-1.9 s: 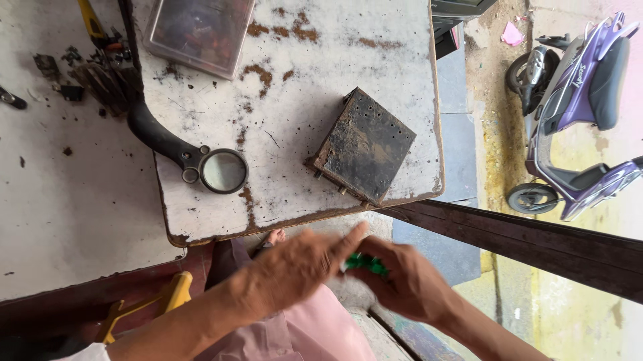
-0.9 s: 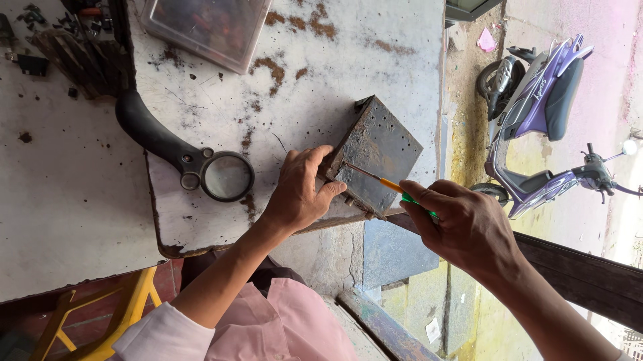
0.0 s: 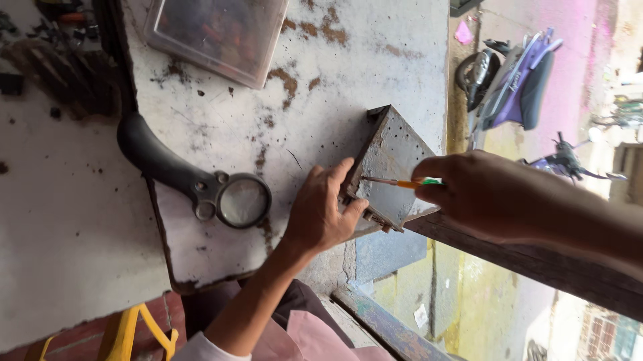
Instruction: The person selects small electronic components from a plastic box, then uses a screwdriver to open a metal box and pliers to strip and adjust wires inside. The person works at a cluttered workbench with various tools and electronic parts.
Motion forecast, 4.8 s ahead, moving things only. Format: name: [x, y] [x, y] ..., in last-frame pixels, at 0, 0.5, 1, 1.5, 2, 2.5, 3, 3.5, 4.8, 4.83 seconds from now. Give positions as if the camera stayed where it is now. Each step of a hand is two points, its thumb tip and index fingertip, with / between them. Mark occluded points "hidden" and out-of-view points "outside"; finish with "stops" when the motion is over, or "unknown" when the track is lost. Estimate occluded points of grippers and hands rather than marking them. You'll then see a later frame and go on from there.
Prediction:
rusty metal box with wires: [390, 168] [375, 152] [383, 159] [417, 131] [385, 160] [390, 154] [390, 154] [390, 154] hidden hidden
green and orange screwdriver: [414, 183] [402, 178] [407, 177] [490, 172] [512, 223] [424, 232] [399, 245] [342, 257] outside outside
left hand: [362, 203]/[344, 159] [362, 204]/[350, 160] [362, 198]/[348, 159] [387, 175]/[395, 132] [358, 216]/[366, 191] [346, 251]/[352, 230] [359, 259]/[348, 234] [333, 249]/[342, 239] outside outside
right hand: [423, 192]/[419, 191] [431, 214]/[419, 195] [438, 201]/[405, 180] [457, 160]/[456, 137] [487, 232]/[487, 214] [412, 246]/[408, 235] [395, 258]/[391, 242] [347, 274]/[337, 250] [11, 204]/outside outside

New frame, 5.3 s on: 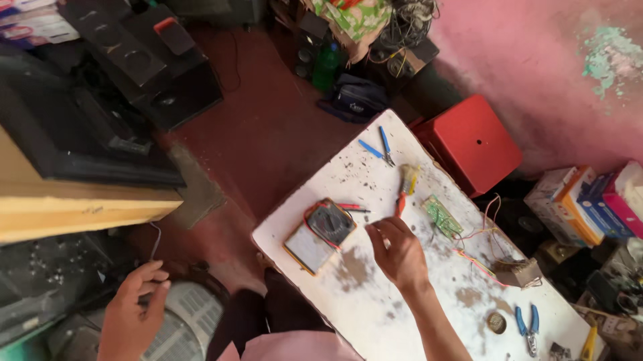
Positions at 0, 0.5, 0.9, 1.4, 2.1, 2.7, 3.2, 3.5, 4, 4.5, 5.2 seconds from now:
wooden drawer of tools: hidden hidden hidden hidden [471, 229] [458, 232] [435, 208] [430, 195] [456, 141] [461, 136] [452, 138]
right hand: [371, 230]/[375, 231] [297, 151]/[299, 145] [308, 121]/[309, 116] [375, 61]/[380, 64] [431, 121]/[434, 129] [428, 153]/[419, 164] [426, 209]/[421, 211] [426, 185]/[425, 191] [467, 133]/[464, 137] [479, 125]/[468, 131] [466, 115]/[456, 118]

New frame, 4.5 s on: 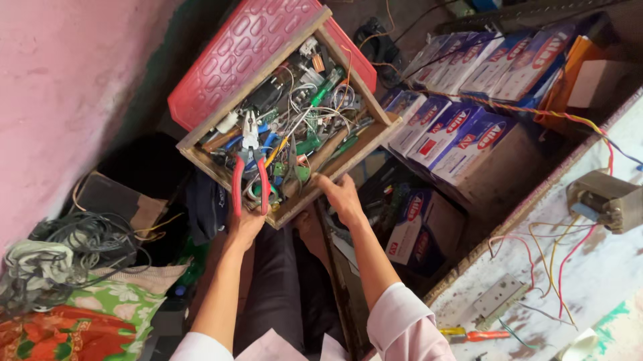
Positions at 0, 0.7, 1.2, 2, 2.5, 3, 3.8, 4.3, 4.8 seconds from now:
blue-handled needle-nose pliers: [256, 138] [256, 138] [249, 134] [293, 224] [400, 354] outside outside outside outside
left hand: [286, 179]/[269, 151] [228, 129]/[230, 126] [250, 131]/[244, 120] [304, 281]/[291, 277] outside outside outside outside outside
right hand: [308, 159]/[311, 157] [313, 214]/[311, 211] [305, 233]/[306, 226] [308, 303]/[350, 263] outside outside outside outside outside

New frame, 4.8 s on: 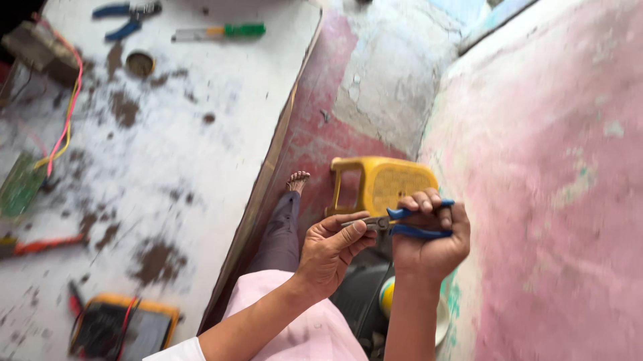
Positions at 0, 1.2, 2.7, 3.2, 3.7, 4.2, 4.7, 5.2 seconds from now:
blue-handled needle-nose pliers: [395, 223] outside outside outside outside outside outside outside
left hand: [358, 224]/[364, 214] outside outside outside outside outside outside outside
right hand: [464, 202]/[449, 221] outside outside outside outside outside outside outside

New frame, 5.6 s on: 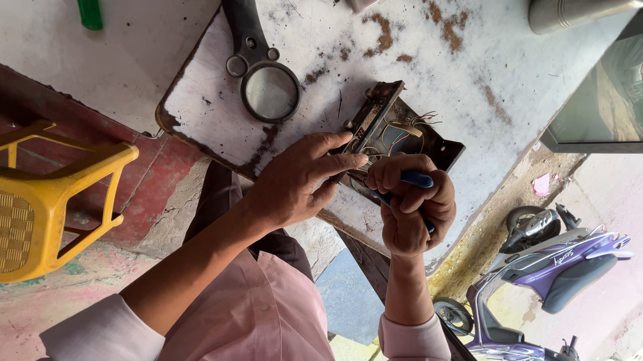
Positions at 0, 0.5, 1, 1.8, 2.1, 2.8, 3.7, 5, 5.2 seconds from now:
rusty metal box with wires: [401, 145] [399, 148] [399, 147] [401, 143] [402, 145] [401, 147] [386, 153] [393, 149] [394, 149]
left hand: [336, 185]/[362, 156] [336, 182]/[362, 154] [336, 183]/[362, 155] [342, 180]/[364, 159] [374, 191]/[388, 161] [374, 162]/[388, 169] [421, 231]/[455, 133] [363, 187]/[355, 131] [361, 185]/[355, 130]
right hand: [403, 186]/[411, 203] [399, 180]/[409, 202] [399, 181]/[409, 202] [398, 185]/[404, 183] [403, 182]/[410, 180] [409, 181]/[400, 179] [438, 181]/[409, 175] [436, 201]/[422, 191] [434, 203]/[423, 193]

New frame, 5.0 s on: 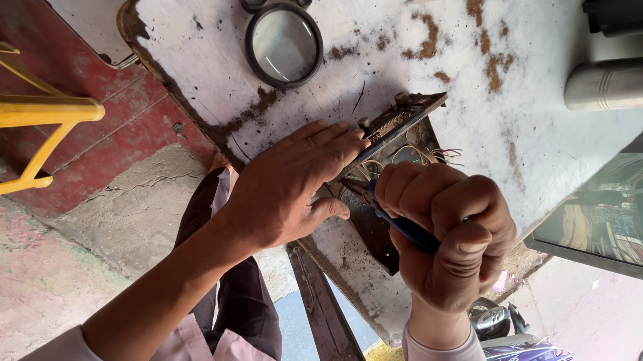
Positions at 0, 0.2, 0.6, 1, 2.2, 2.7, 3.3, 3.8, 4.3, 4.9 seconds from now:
rusty metal box with wires: [397, 178] [398, 179] [402, 176] [418, 141] [420, 155] [421, 152] [421, 153] [414, 165] [415, 167] [419, 159]
blue-handled needle-nose pliers: [394, 209] [392, 208] [391, 199] hidden [409, 209] [411, 211] [410, 207] [413, 198] [413, 201] [410, 214]
left hand: [347, 216]/[360, 141] [345, 212]/[360, 140] [344, 211]/[361, 142] [341, 186]/[358, 151] [358, 200]/[361, 142] [362, 203]/[363, 150] [362, 201]/[361, 155] [359, 202]/[367, 149] [357, 199]/[366, 153] [361, 208]/[385, 134]
right hand: [479, 249]/[441, 233] [474, 251]/[442, 236] [461, 256]/[437, 250] [495, 247]/[461, 241] [422, 249]/[471, 201] [415, 258]/[464, 193] [425, 253]/[468, 197] [431, 241]/[449, 189] [427, 238]/[436, 202] [426, 209]/[433, 217]

